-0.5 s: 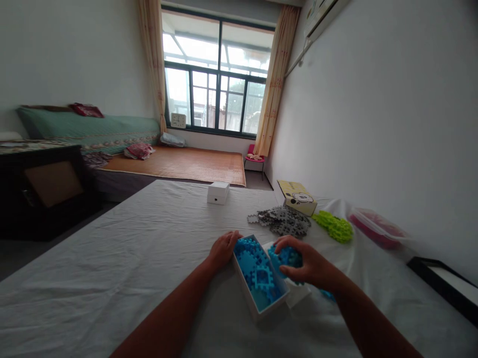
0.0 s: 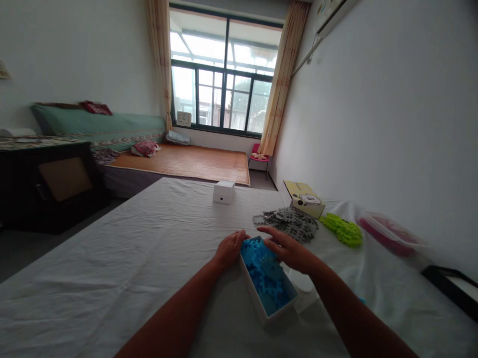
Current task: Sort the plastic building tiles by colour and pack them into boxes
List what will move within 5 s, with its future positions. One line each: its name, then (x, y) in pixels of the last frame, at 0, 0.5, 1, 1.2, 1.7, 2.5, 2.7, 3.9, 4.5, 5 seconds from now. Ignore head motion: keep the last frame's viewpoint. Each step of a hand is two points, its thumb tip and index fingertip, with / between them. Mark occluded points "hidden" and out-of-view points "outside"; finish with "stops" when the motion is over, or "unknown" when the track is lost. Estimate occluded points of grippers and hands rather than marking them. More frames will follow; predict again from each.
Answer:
bunch of blue tiles: (263, 265) (262, 266) (263, 268) (275, 273) stops
small bunch of blue tiles: (361, 300) (361, 300) (361, 300) (361, 300) (361, 300) (361, 300) (361, 300) (260, 258) (265, 262) (265, 262)
left hand: (243, 231)/(251, 240) (245, 232)/(251, 241) (246, 232)/(252, 241) (246, 232)/(252, 241) (246, 232)/(251, 241) (252, 239)/(257, 240) (255, 244)/(258, 239) (247, 232)/(258, 233) (246, 231)/(256, 230) (250, 232)/(258, 234)
right hand: (265, 243)/(257, 232) (267, 259)/(262, 248) (269, 272)/(262, 267) (272, 269)/(265, 263) (268, 274)/(259, 268) (300, 264)/(291, 255) (337, 276)/(333, 261) (265, 245)/(264, 242) (274, 275)/(268, 264) (294, 256)/(289, 248)

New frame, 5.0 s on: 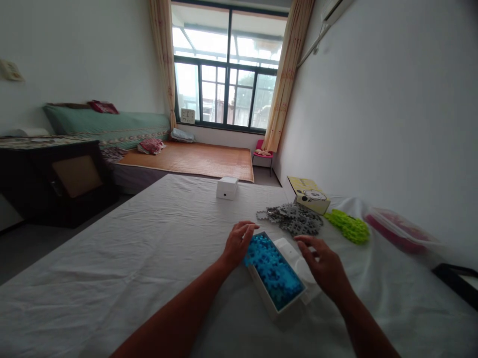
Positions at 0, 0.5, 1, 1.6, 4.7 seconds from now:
white moulded insert tray: (297, 266) (298, 261) (313, 253) (275, 260) (470, 289)
white phone box base: (227, 192) (227, 192) (227, 192) (227, 192) (250, 252)
white printed box lid: (227, 184) (227, 184) (227, 184) (227, 184) (254, 234)
left hand: (252, 228)/(261, 229) (251, 217)/(264, 218) (273, 252)/(274, 247) (245, 222)/(255, 231) (231, 263)/(225, 224)
right hand: (296, 251)/(292, 243) (303, 279)/(299, 259) (319, 268)/(319, 253) (283, 278)/(278, 258) (314, 281)/(310, 249)

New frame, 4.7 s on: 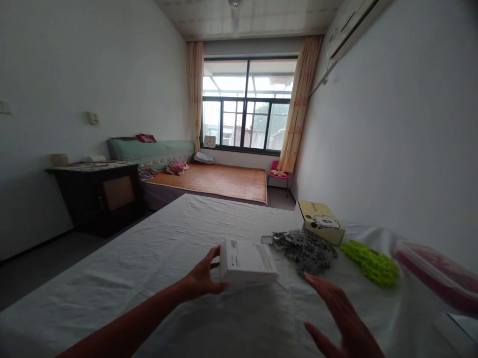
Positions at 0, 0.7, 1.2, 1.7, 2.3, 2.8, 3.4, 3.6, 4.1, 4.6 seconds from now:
white phone box base: (246, 277) (286, 298) (294, 295) (293, 294) (293, 294) (290, 295) (293, 297) (291, 294) stops
white printed box lid: (248, 259) (403, 323) outside stops
bunch of lime green tiles: (371, 261) (371, 261) (371, 261) (362, 256) (365, 256) (288, 273) (292, 291) (288, 287) (295, 294) (295, 294)
left hand: (226, 287)/(226, 245) (254, 304)/(266, 259) (264, 294)/(266, 256) (263, 293)/(266, 259) (263, 292)/(268, 261) (264, 296)/(268, 262) (264, 295)/(269, 263) (264, 295)/(270, 263) stops
right hand: (313, 323)/(308, 282) (408, 341)/(408, 298) (373, 275)/(376, 251) (368, 272)/(360, 247) (378, 265)/(373, 250) (297, 292)/(281, 265) (314, 301)/(311, 301) (307, 303)/(300, 302) (348, 251)/(347, 243) (358, 263)/(357, 245)

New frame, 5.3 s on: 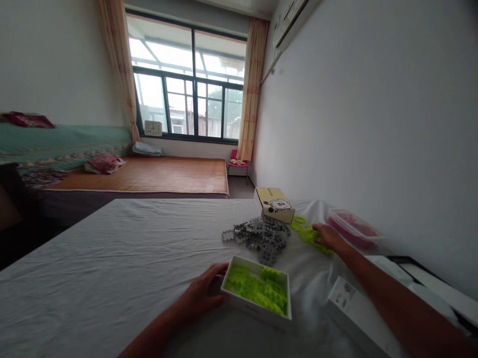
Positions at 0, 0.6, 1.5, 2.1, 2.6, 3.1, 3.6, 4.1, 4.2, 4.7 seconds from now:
bunch of lime green tiles: (310, 235) (249, 274) (250, 281) (252, 283) (260, 282) (260, 282) (260, 282) (260, 282) (260, 282) hidden
bunch of lime green tiles: (324, 247) (324, 247) (324, 247) (324, 247) (320, 242) (317, 238) (312, 246) (305, 250) (305, 251) (249, 272)
right hand: (319, 240)/(312, 230) (249, 280)/(244, 255) (255, 270)/(246, 260) (250, 288)/(245, 282) (287, 231)/(284, 229) (306, 242)/(305, 228) (306, 251)/(306, 240) (306, 259)/(302, 248) (306, 257)/(303, 248) (245, 288)/(240, 266)

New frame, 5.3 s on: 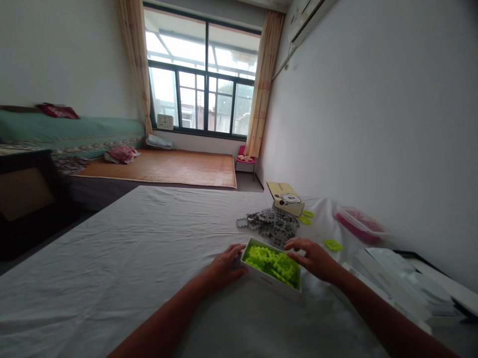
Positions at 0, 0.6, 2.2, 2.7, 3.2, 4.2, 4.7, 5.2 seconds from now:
white phone box base: (272, 268) (270, 268) (271, 263) (273, 268) (272, 269) (272, 269) (269, 277) (269, 282)
white printed box lid: (384, 297) (384, 297) (384, 297) (384, 297) (384, 297) (363, 298) (282, 260) (268, 261)
few lime green tiles: (306, 217) (306, 217) hidden (274, 234) (279, 254) (280, 261) hidden hidden
right hand: (289, 258)/(285, 254) (281, 246)/(276, 241) unknown

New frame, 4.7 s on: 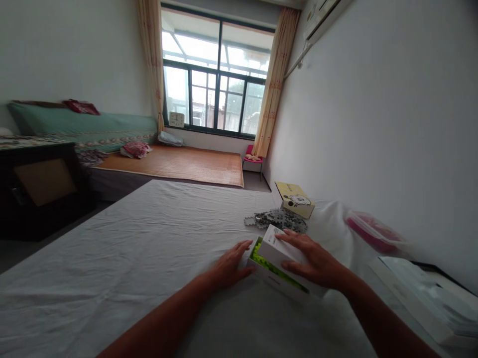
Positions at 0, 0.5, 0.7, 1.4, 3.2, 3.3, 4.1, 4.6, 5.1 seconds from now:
white phone box base: (276, 275) (276, 280) (277, 278) (277, 274) (289, 299) (312, 283) (344, 228) stops
white printed box lid: (294, 259) (282, 260) (281, 260) (279, 256) (292, 283) (316, 269) (346, 219) (349, 223) (349, 223)
left hand: (251, 271)/(254, 242) (251, 273)/(257, 246) (251, 273)/(256, 246) (250, 269)/(257, 244) (254, 283)/(258, 245) (253, 278)/(257, 244) (251, 276)/(259, 253) (249, 280)/(259, 255) (254, 287)/(258, 259)
right hand: (286, 267)/(279, 236) (277, 268)/(268, 240) (275, 270)/(266, 241) (302, 299)/(307, 247) (316, 340)/(343, 293) (337, 316)/(366, 283) (342, 236)/(378, 235) (308, 216)/(308, 199) (303, 211)/(301, 196)

